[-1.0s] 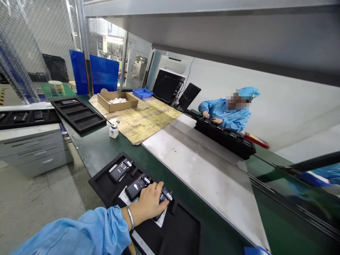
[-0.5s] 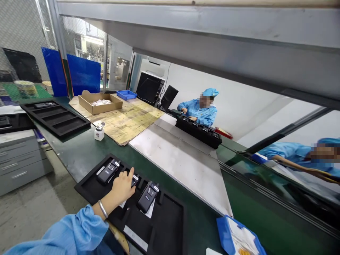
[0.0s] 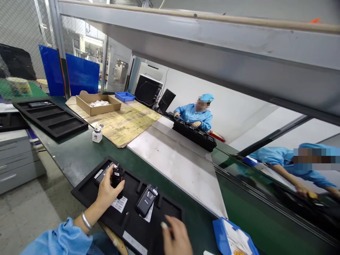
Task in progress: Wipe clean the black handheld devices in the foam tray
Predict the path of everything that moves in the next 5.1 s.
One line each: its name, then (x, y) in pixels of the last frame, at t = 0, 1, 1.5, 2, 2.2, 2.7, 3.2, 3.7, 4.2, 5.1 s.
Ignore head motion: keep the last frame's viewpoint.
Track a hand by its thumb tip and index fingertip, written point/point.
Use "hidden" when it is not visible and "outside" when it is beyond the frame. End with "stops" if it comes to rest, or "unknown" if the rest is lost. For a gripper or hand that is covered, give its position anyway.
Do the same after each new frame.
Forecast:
black walkie-talkie: (116, 178) (115, 176) (117, 177) (127, 184) (122, 190) stops
black walkie-talkie: (146, 201) (146, 201) (146, 201) (146, 201) (146, 201) (151, 197) (146, 190) (146, 189) (146, 188) (150, 201)
white barcode label sheet: (120, 203) (125, 185) (127, 187) hidden hidden hidden hidden hidden hidden hidden
left hand: (121, 179)/(113, 164) (119, 179)/(114, 165) (121, 180)/(117, 165) (128, 186)/(128, 172) (140, 191)/(139, 176) (152, 199)/(151, 177) (147, 191)/(142, 173) (146, 191)/(143, 173) (147, 191)/(144, 174) (144, 194)/(145, 178)
right hand: (155, 217)/(153, 212) (134, 187)/(133, 182) (137, 191)/(135, 189) (154, 225)/(150, 220) (155, 225)/(150, 220) (155, 225)/(152, 222) (157, 212)/(152, 204) (156, 198)/(151, 195) (157, 194)/(151, 192) unknown

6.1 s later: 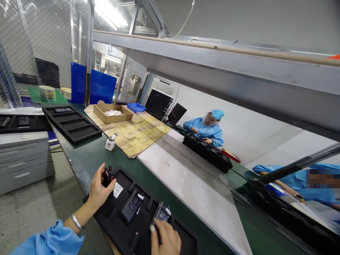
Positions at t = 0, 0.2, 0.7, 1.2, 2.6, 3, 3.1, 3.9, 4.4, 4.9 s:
black walkie-talkie: (107, 178) (108, 180) (104, 176) (105, 179) hidden hidden hidden (116, 182) (113, 184) (112, 183)
white barcode label sheet: (117, 190) (117, 190) (114, 187) (117, 179) (258, 183) (281, 190) (273, 188) (153, 190) (120, 183) (119, 184)
right hand: (148, 221)/(148, 214) (130, 198)/(129, 192) (123, 191)/(121, 187) (125, 182)/(123, 189) (240, 188)/(234, 190) (255, 195)/(248, 195) (246, 194)/(239, 194) (154, 200)/(153, 207) (123, 190)/(120, 200) (118, 199)/(118, 193)

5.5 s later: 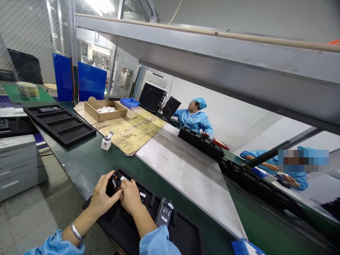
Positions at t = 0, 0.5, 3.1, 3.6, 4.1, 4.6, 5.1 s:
black walkie-talkie: (113, 186) (113, 185) (133, 190) stops
black walkie-talkie: (164, 215) (164, 215) (164, 215) (164, 215) (164, 215) (178, 228) (179, 231)
white barcode label sheet: (124, 180) (121, 182) hidden hidden hidden (135, 201) (135, 201)
small white sticker: (171, 206) (171, 206) (171, 206) (171, 206) (171, 206) (171, 206) (188, 218)
left hand: (118, 188)/(114, 172) (118, 187)/(114, 172) (150, 211)/(150, 191) (159, 203)/(158, 183) (173, 223)/(177, 221) (175, 227)/(180, 230) (175, 230)/(184, 229)
right hand: (120, 192)/(118, 189) (123, 186)/(122, 180) unknown

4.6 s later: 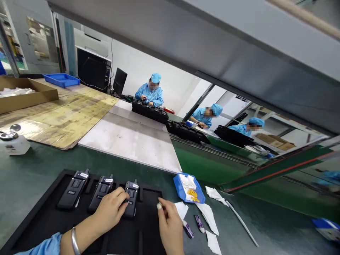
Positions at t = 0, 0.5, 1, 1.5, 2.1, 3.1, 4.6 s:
left hand: (124, 201)/(129, 201) (125, 203)/(134, 196) (125, 205)/(134, 195) (125, 204)/(133, 192) stops
right hand: (160, 205)/(158, 200) (138, 186)/(138, 187) (139, 186)/(140, 188) stops

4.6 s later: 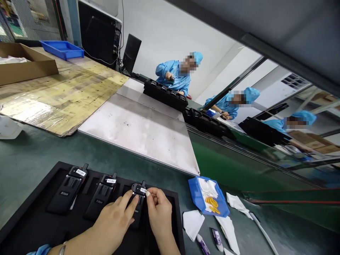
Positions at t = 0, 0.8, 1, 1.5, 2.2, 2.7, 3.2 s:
small white sticker: (143, 191) (143, 190) (143, 190) (144, 191) (154, 201) (137, 212) (141, 241)
left hand: (124, 213)/(137, 198) (123, 212)/(138, 198) (122, 211)/(138, 199) (122, 208)/(138, 198) (131, 213)/(137, 201) (131, 215)/(128, 226) (135, 242)/(133, 243)
right hand: (150, 193)/(147, 192) (149, 192)/(146, 194) (149, 192)/(146, 195) (147, 192)/(146, 195) (156, 198)/(155, 201) (144, 206)/(141, 206) (146, 200)/(138, 189)

